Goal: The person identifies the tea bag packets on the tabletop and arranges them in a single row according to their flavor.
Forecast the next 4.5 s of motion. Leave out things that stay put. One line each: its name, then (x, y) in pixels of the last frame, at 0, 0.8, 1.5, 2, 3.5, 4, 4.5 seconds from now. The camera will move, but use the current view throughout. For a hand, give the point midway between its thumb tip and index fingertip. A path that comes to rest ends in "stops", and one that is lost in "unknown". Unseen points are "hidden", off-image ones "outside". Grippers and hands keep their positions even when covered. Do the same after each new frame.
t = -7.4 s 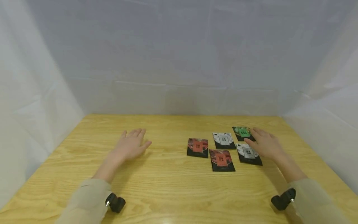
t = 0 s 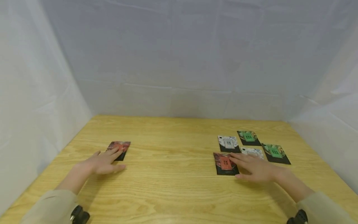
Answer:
red tea bag packet: (226, 164) (213, 163) (193, 158) hidden hidden hidden (147, 152)
right hand: (225, 164) (211, 168) (190, 163) unknown

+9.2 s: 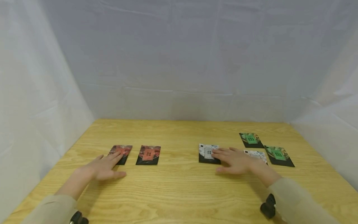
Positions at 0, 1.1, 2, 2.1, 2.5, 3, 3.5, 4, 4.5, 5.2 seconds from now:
white tea bag packet: (210, 154) (189, 156) hidden hidden hidden (181, 156) stops
right hand: (208, 159) (188, 162) unknown

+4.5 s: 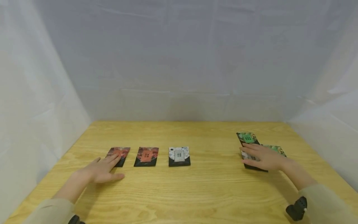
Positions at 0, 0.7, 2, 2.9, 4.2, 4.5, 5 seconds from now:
white tea bag packet: (253, 160) (254, 160) (235, 160) (219, 158) hidden (209, 156) (209, 156)
right hand: (235, 153) (249, 163) (232, 165) (217, 162) unknown

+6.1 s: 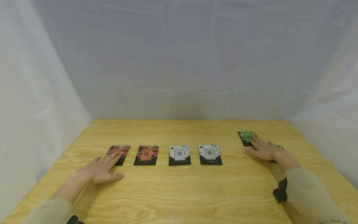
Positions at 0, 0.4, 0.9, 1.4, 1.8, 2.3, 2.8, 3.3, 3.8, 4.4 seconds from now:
green tea bag packet: (249, 139) (248, 141) (246, 144) (246, 147) (245, 150) (243, 152) (240, 155) stops

